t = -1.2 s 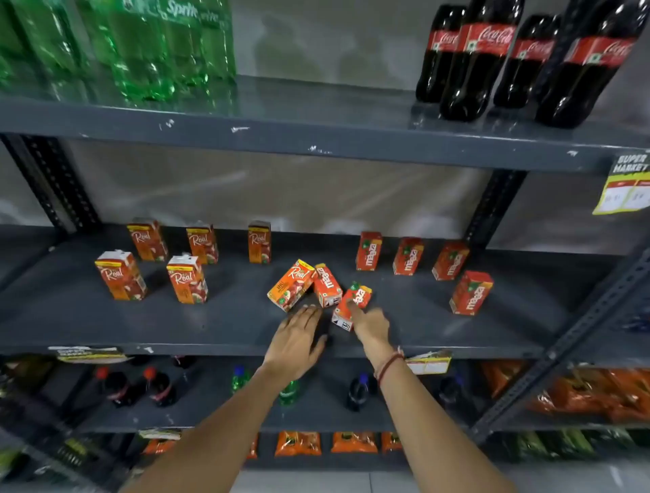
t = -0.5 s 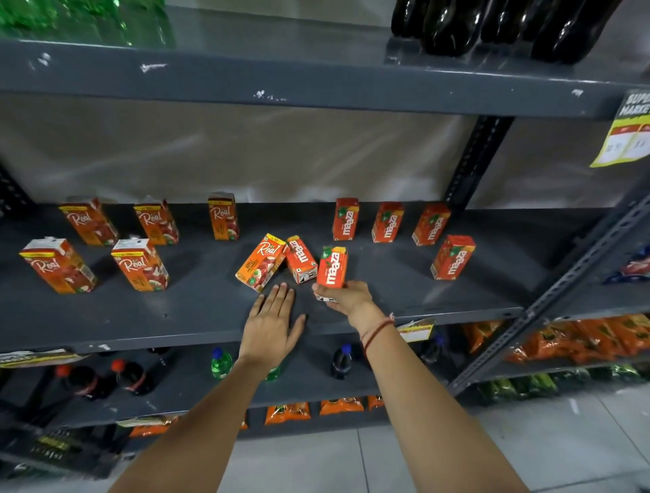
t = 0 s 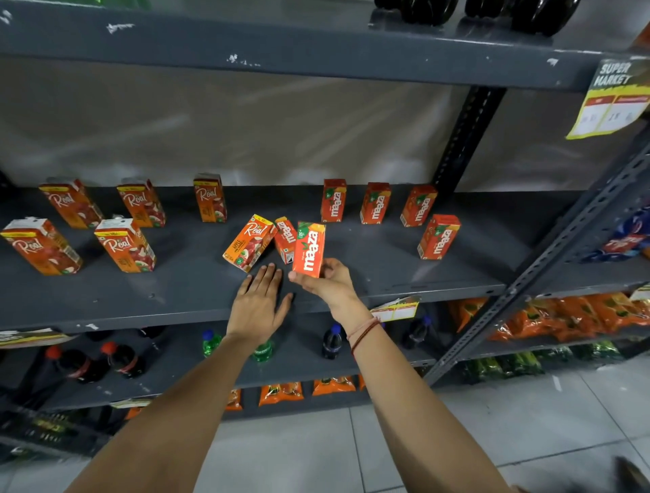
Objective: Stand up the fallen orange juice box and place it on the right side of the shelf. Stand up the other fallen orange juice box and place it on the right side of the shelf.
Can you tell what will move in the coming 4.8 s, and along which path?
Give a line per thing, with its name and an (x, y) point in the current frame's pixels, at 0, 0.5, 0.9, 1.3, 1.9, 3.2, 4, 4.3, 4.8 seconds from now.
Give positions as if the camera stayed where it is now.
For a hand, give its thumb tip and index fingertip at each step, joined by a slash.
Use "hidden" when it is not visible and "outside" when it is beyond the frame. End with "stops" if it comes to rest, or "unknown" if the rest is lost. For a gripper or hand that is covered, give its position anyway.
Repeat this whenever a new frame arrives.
orange Maaza juice box: (309, 250) (319, 245) (389, 239) stops
orange Maaza juice box: (285, 240) (285, 240) (285, 240) (285, 240) (287, 240) (316, 240) (338, 236) stops
orange Real juice box: (249, 242) (249, 242) (249, 242) (249, 242) (249, 242) (249, 242) (249, 242) (249, 242) (238, 254)
left hand: (289, 293)/(275, 273) (290, 292)/(275, 275) (292, 287)/(275, 276) (291, 287)/(275, 275) (288, 294)/(275, 275) (289, 292)/(276, 271) (289, 292)/(276, 274) (279, 294)/(278, 282) (187, 283)/(180, 269)
right hand: (288, 275)/(311, 264) (300, 273)/(312, 260) (368, 262)/(382, 244) (377, 261)/(394, 244) (280, 246)/(295, 240) (302, 269)/(319, 253) (332, 260)/(340, 240) (327, 259)/(334, 257) (223, 247)/(265, 261)

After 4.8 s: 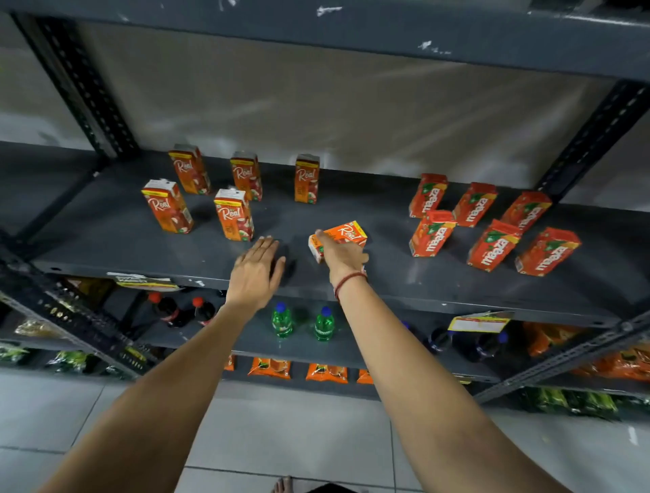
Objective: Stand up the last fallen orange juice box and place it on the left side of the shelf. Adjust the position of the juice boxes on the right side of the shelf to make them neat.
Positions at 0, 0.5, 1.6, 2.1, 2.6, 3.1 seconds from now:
orange Real juice box: (337, 240) (321, 223) (309, 231) (297, 222) stops
left hand: (280, 259)/(274, 244) (285, 265)/(276, 250) (282, 264)/(275, 252) (280, 265)/(275, 253) (282, 265)/(275, 251) (427, 268)/(403, 241)
right hand: (318, 230)/(350, 249) (298, 241)/(331, 239) (301, 252)/(316, 232) (287, 244)/(303, 227) (309, 242)/(325, 227) (465, 268)/(492, 267)

